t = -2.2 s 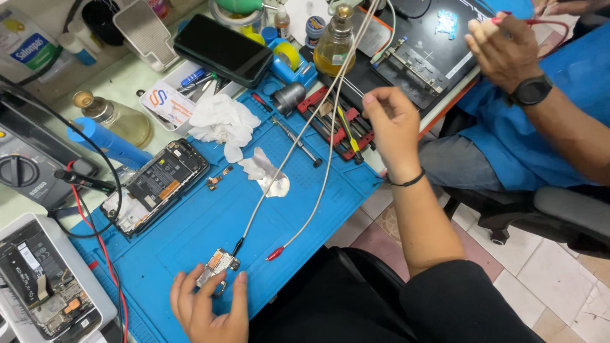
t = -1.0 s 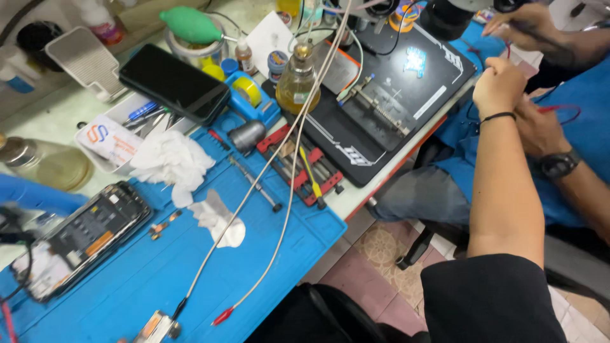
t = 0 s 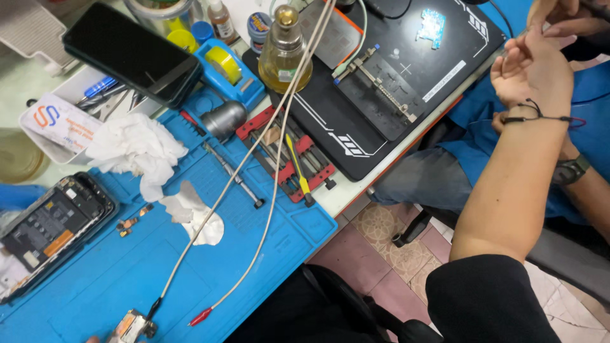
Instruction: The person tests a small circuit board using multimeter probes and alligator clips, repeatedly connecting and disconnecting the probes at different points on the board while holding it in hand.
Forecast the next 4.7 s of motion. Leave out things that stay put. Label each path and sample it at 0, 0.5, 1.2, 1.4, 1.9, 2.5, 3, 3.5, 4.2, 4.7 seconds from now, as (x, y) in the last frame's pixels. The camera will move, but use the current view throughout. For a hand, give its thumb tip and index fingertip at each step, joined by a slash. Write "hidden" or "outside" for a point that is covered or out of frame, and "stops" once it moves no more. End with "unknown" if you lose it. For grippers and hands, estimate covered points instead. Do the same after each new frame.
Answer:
small phone circuit board: (132, 329) outside outside outside outside outside outside (115, 336) (111, 324) (125, 328)
red alligator clip on white lead: (200, 317) (200, 317) (196, 307) (194, 305) (194, 314) (174, 320) (185, 318) hidden hidden hidden
short red test probe: hidden (204, 291) (96, 342) (99, 342) (105, 337) (148, 321) (164, 320) (185, 276) (237, 267) (206, 281)
black alligator clip on white lead: (154, 308) (141, 307) (141, 307) (141, 307) (141, 307) (141, 307) (141, 307) (161, 294) (156, 280) (163, 277)
left hand: (139, 309)/(117, 316) outside outside/(98, 329) outside/(97, 327) outside/(107, 324) (167, 342)/(139, 314) outside/(149, 319) outside/(79, 324) outside/(115, 341) (144, 342)/(95, 316)
right hand: (543, 22)/(531, 40) (204, 308)/(198, 292) (200, 319)/(187, 304) (201, 310)/(193, 302) (196, 324)/(183, 317) (171, 323)/(171, 319) (177, 340)/(168, 316) (174, 289)/(170, 277) (224, 274)/(216, 263) (194, 294)/(192, 277)

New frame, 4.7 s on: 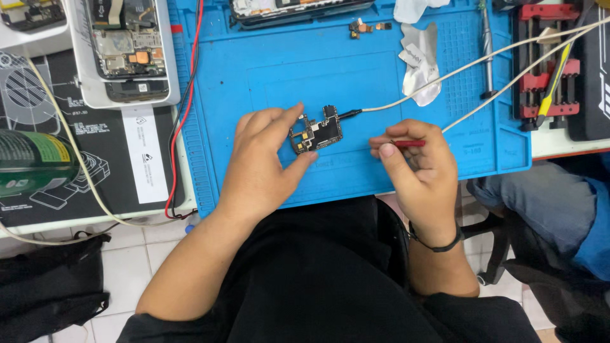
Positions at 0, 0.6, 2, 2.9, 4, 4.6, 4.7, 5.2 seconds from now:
small phone circuit board: (316, 132) (307, 127) (306, 128) (324, 144) (304, 122) (284, 150) stops
short red test probe: (405, 143) (368, 142) (367, 144) (362, 155) (382, 134) (362, 158) (363, 157) (358, 161)
black alligator clip on white lead: (350, 114) (348, 112) (349, 113) (352, 119) (356, 100) (339, 127) (340, 126) (337, 130)
left hand: (313, 157)/(303, 103) (313, 155)/(300, 109) (313, 157)/(298, 115) (317, 162)/(305, 116) (315, 147)/(302, 98) (307, 171)/(291, 130) stops
right hand: (385, 146)/(392, 130) (349, 141)/(354, 131) (350, 144)/(350, 137) (351, 156)/(356, 148) (365, 130)/(372, 121) (347, 155)/(352, 146) (347, 154)/(352, 143) (342, 157)/(347, 148)

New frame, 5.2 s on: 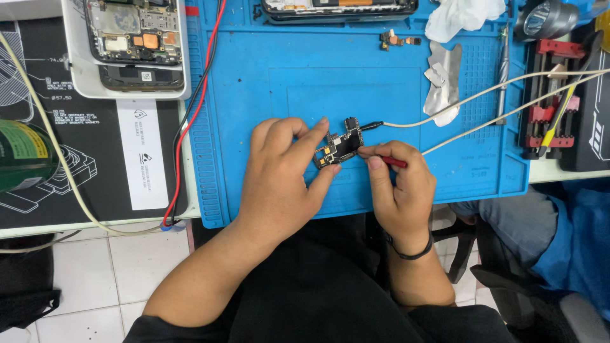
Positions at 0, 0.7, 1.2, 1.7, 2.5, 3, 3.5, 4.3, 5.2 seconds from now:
small phone circuit board: (338, 146) (353, 141) (352, 141) (351, 143) (350, 143) (355, 141) (341, 141) hidden (344, 136)
short red test probe: (391, 161) (401, 160) (399, 163) (394, 162) (391, 159) (396, 152) (396, 150) (394, 150) (391, 152)
black alligator clip on white lead: (371, 126) (389, 124) (386, 126) (385, 126) (387, 128) (391, 128) (374, 129) hidden (381, 123)
left hand: (335, 167)/(327, 121) (346, 168)/(337, 123) (344, 166)/(337, 120) (344, 167)/(337, 122) (343, 165)/(338, 123) (349, 157)/(344, 121) (331, 161)/(326, 116) unknown
right hand: (373, 155)/(380, 146) (387, 162)/(395, 155) (385, 161)/(395, 153) (381, 161)/(390, 153) (378, 158)/(385, 151) (385, 148)/(391, 140) (369, 147)/(383, 139) stops

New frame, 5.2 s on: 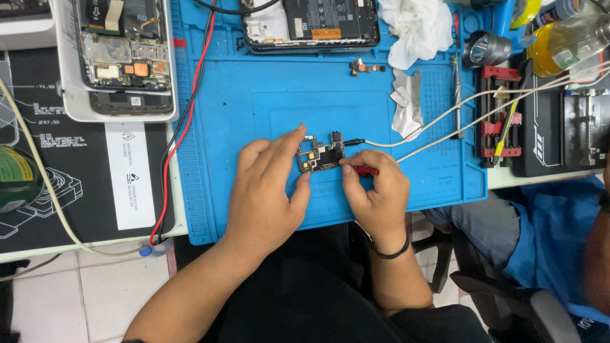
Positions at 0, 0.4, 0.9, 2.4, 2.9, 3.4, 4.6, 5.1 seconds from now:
small phone circuit board: (321, 154) (331, 151) (314, 157) (318, 172) (312, 164) (314, 159) (327, 164) (326, 164)
red alligator clip on white lead: (362, 172) hidden hidden hidden (355, 182) (356, 177) hidden hidden
short red test probe: (365, 169) (370, 168) (363, 183) (354, 186) (358, 176) (360, 172) (368, 180) (370, 183)
black alligator clip on white lead: (354, 142) (367, 141) (350, 149) (355, 163) (346, 155) (348, 148) (364, 156) (364, 158)
left hand: (303, 178)/(301, 130) (304, 175)/(301, 126) (294, 176)/(289, 132) (299, 191)/(293, 151) (295, 185)/(293, 142) (296, 179)/(295, 137) (310, 185)/(304, 143) (309, 185)/(306, 143)
right hand: (347, 165)/(355, 159) (352, 167)/(361, 161) (350, 183)/(360, 178) (343, 186)/(351, 179) (338, 172)/(350, 166) (339, 167)/(351, 163) (351, 181)/(361, 175) (354, 183)/(363, 176)

